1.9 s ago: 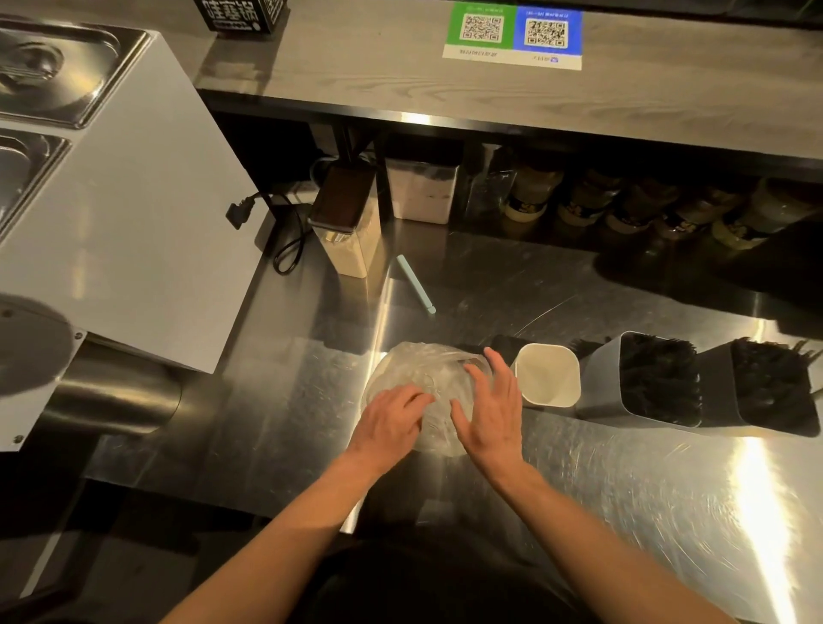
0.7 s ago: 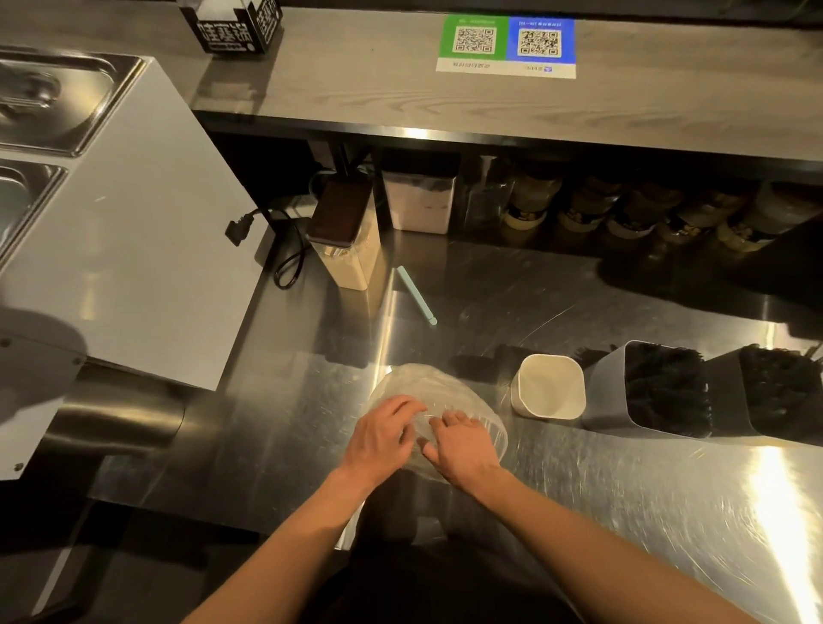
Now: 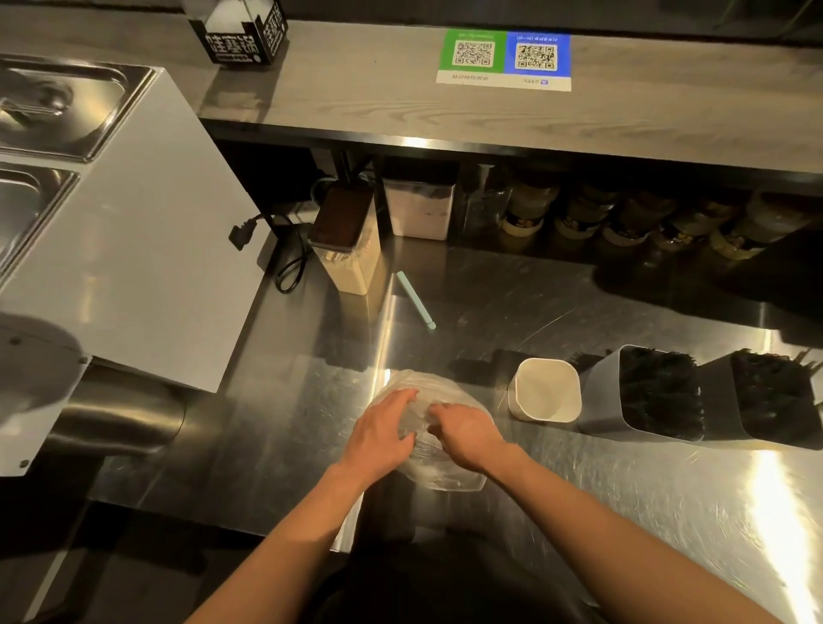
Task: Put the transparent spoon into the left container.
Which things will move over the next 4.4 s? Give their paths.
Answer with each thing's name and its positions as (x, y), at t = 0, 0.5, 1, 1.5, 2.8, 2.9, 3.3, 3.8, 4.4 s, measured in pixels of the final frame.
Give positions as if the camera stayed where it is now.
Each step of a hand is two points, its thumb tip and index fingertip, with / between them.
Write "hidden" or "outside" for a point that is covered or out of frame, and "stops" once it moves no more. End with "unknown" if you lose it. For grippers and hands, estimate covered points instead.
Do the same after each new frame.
left hand: (416, 430)/(416, 386) (413, 417)/(419, 407) (410, 412)/(415, 404) (408, 406)/(406, 400) (417, 411)/(422, 419) (418, 414)/(422, 421) (421, 402)/(429, 405) (424, 393)/(426, 399) (409, 383)/(414, 395)
right hand: (430, 421)/(431, 411) (434, 419)/(434, 421) (439, 412)/(431, 413) (447, 404)/(437, 402) (445, 410)/(438, 413) (446, 405)/(438, 406) (432, 407)/(425, 421) stops

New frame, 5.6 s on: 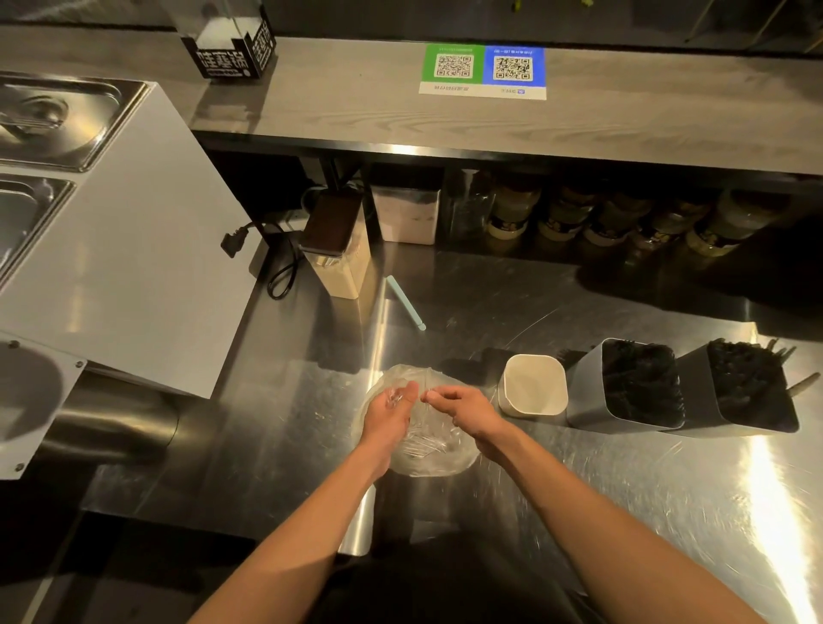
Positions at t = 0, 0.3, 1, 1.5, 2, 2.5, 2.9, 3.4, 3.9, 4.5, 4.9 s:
bunch of transparent plastic spoons: (411, 395) (429, 381) (419, 395) (411, 382) (409, 384) (413, 376) (424, 367) (473, 354) (539, 363) (531, 382) hidden
left hand: (415, 380)/(416, 400) (427, 377)/(429, 394) (416, 391)/(418, 402) (422, 367)/(418, 384) (409, 371)/(422, 386) (418, 358)/(442, 360) (438, 349)/(460, 364) (452, 325)/(472, 335) (512, 379)/(509, 372) (507, 392)/(504, 383) (489, 377)/(488, 376)
right hand: (427, 394)/(419, 397) (430, 381)/(424, 383) (426, 389)/(426, 380) (426, 384)/(427, 405) (419, 386)/(421, 393) (429, 376)/(414, 399) (440, 367)/(422, 372) (490, 348)/(473, 368) (556, 353)/(555, 372) (541, 375)/(543, 368) (498, 367)/(494, 364)

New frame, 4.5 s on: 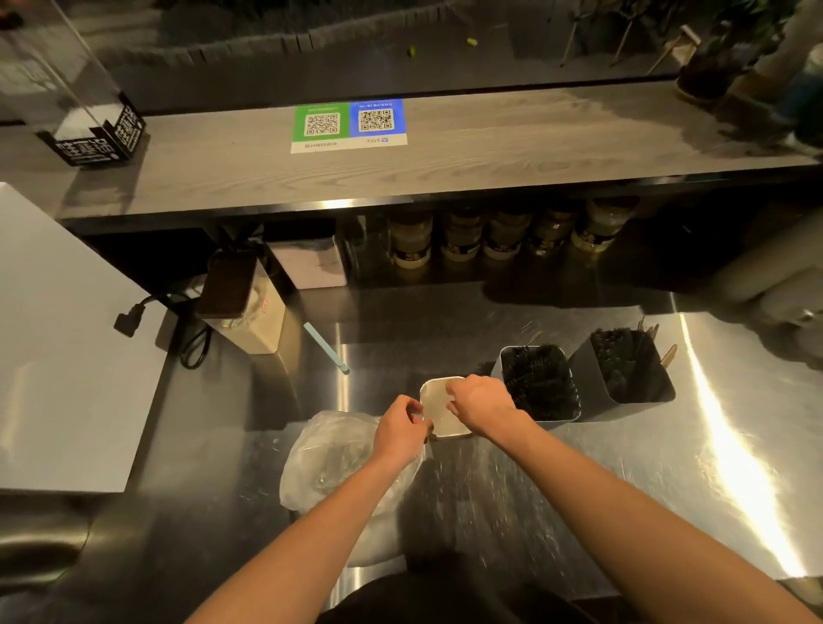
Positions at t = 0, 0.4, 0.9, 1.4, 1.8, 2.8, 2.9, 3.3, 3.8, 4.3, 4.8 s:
clear plastic bag of spoons: (348, 464) (348, 464) (349, 462) (355, 468) (363, 478) (354, 484) stops
bunch of transparent plastic spoons: hidden hidden hidden hidden hidden (354, 476) (357, 477) (351, 472) (364, 463) (365, 467) (362, 435)
left hand: (425, 417)/(421, 409) (399, 407)/(398, 406) (330, 468)/(295, 440) (316, 461)/(311, 455) (332, 492)/(340, 489) (339, 501)/(329, 460) (345, 498)/(333, 458) (359, 482)/(349, 458) (370, 471)/(361, 478) (371, 474)/(359, 486) (341, 446)/(347, 465)
right hand: (451, 394)/(455, 387) (404, 396)/(403, 394) (369, 472)/(372, 448) (361, 494)/(356, 459) (363, 485)/(367, 481) (355, 475)/(360, 472) (353, 478)/(359, 479) (355, 471)/(362, 476) (360, 451)/(370, 467) (362, 447)/(374, 465) (368, 429)/(361, 444)

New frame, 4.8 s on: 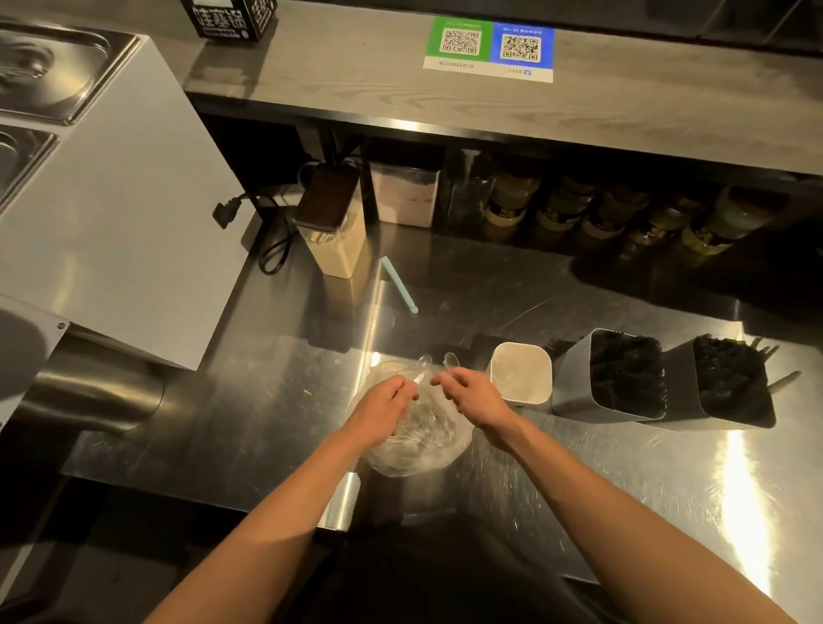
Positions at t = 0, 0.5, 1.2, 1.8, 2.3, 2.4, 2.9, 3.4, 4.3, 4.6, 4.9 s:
bunch of transparent plastic spoons: (433, 377) (436, 380) (437, 379) (426, 389) (428, 380) (429, 378) (420, 369) (437, 376) (527, 366) (544, 360) (540, 362)
left hand: (411, 382)/(412, 402) (425, 379)/(440, 397) (436, 376)/(445, 394) (418, 379)/(422, 399) (429, 380)/(434, 397) (429, 382)/(436, 395) (408, 353)/(432, 384) (433, 366)/(450, 389) (529, 368)/(522, 381) (539, 341)/(535, 366) (524, 326)/(536, 356)
right hand: (441, 373)/(431, 385) (442, 372)/(427, 379) (451, 355)/(427, 382) (432, 400)/(432, 396) (434, 361)/(436, 349) (428, 358)/(428, 375) (429, 384)/(426, 373) (436, 403)/(425, 394) (525, 346)/(525, 362) (546, 330)/(545, 347) (557, 331)/(560, 350)

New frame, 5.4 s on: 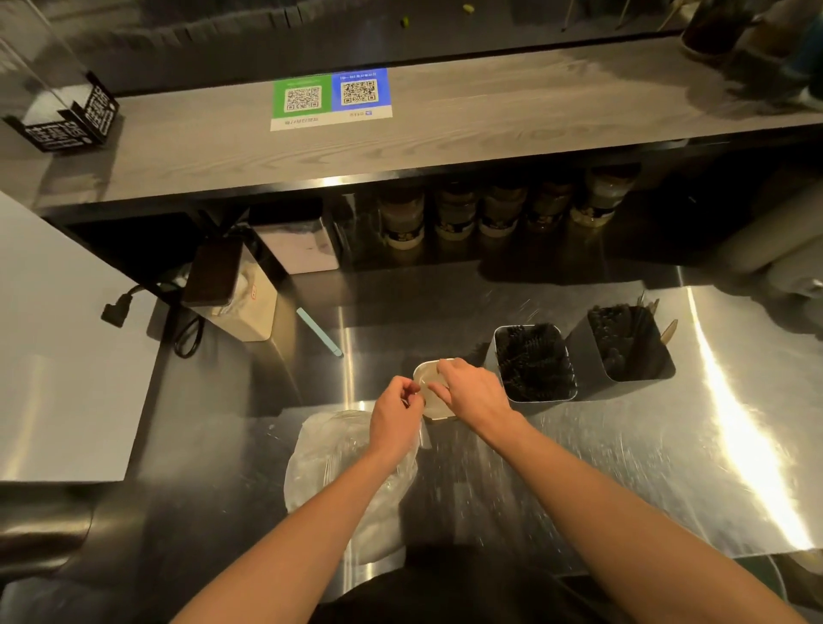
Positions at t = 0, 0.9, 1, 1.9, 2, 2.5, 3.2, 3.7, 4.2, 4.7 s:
clear plastic bag of spoons: (350, 467) (365, 457) (366, 458) (352, 457) (352, 454) (344, 461) stops
bunch of transparent plastic spoons: hidden hidden hidden (357, 454) (353, 456) (348, 454) (368, 440) (374, 414) (378, 409) (396, 378)
left hand: (417, 391)/(419, 389) (324, 473)/(313, 469) (320, 468)/(320, 475) (314, 450)/(296, 440) (317, 454)/(293, 435) (318, 447)/(312, 420) (368, 411)/(383, 410) (358, 392)/(375, 402) (373, 396)/(374, 402) (360, 382)/(368, 407)
right hand: (430, 379)/(441, 370) (373, 470)/(381, 439) (372, 475)/(378, 434) (358, 457)/(364, 452) (347, 461)/(360, 466) (340, 442)/(347, 466) (350, 446)/(360, 469) (375, 408)/(373, 427) (381, 405)/(390, 424) (415, 351)/(414, 369)

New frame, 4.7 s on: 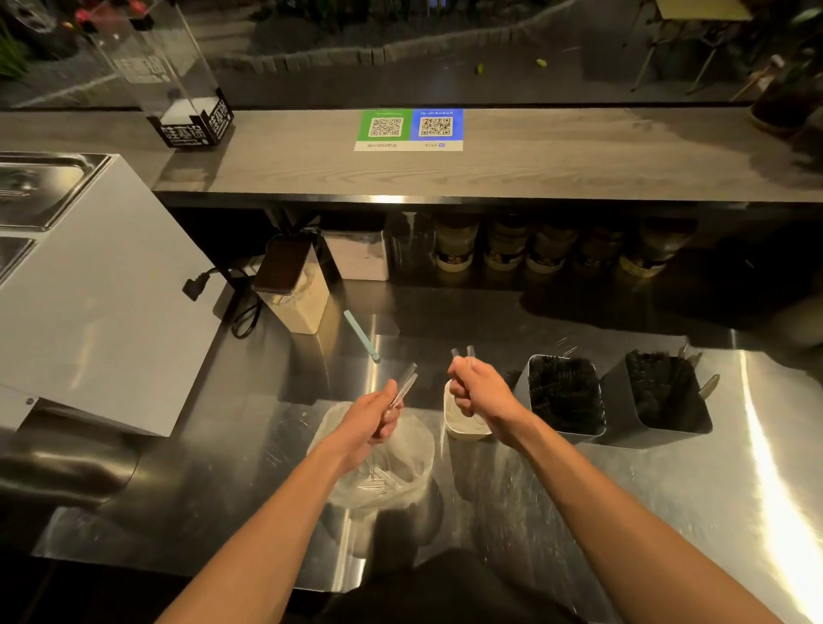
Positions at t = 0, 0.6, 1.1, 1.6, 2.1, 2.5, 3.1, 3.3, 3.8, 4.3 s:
bunch of transparent plastic spoons: (431, 383) (438, 389) (442, 381) (448, 369) (469, 393) (469, 395) (469, 400) hidden hidden hidden
left hand: (397, 382)/(401, 406) (429, 384)/(441, 403) (436, 379)/(455, 387) (447, 376)/(462, 386) (475, 393)/(472, 411) (445, 364)/(460, 394) (440, 393)/(444, 400) (434, 389)/(438, 395) (356, 436)/(342, 412) (343, 476)/(336, 469)
right hand: (453, 361)/(450, 377) (448, 368)/(434, 373) (444, 363)/(429, 368) (470, 350)/(451, 341) (466, 354)/(465, 374) (470, 373)/(473, 393) (464, 388)/(474, 395) (472, 381)/(476, 379) (378, 441)/(376, 437) (382, 487)/(384, 469)

